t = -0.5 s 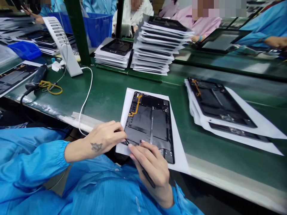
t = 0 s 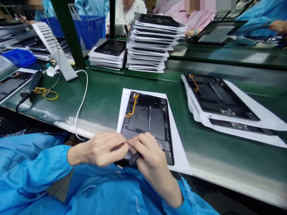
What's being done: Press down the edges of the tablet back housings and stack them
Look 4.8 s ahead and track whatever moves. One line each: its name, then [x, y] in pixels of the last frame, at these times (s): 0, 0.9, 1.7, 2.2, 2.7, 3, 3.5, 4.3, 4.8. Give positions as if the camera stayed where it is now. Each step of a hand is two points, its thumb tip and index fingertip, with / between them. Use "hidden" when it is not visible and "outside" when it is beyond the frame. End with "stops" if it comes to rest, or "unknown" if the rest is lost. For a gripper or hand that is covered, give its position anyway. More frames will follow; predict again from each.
black tweezers: [135, 158] [132, 164] [130, 163] hidden hidden hidden hidden hidden [171, 186]
left hand: [121, 148]/[127, 148] [118, 138]/[121, 139] [111, 146]/[121, 139] [116, 144]/[125, 136] [128, 149]/[133, 130] [129, 148]/[134, 130] [128, 148]/[133, 131] [122, 147]/[127, 129] [116, 146]/[125, 142]
right hand: [133, 143]/[127, 145] [135, 148]/[125, 142] [126, 153]/[123, 141] [147, 148]/[132, 137] [138, 147]/[125, 141] [138, 146]/[126, 143] [132, 146]/[128, 146] [137, 145]/[129, 144] [150, 172]/[141, 158]

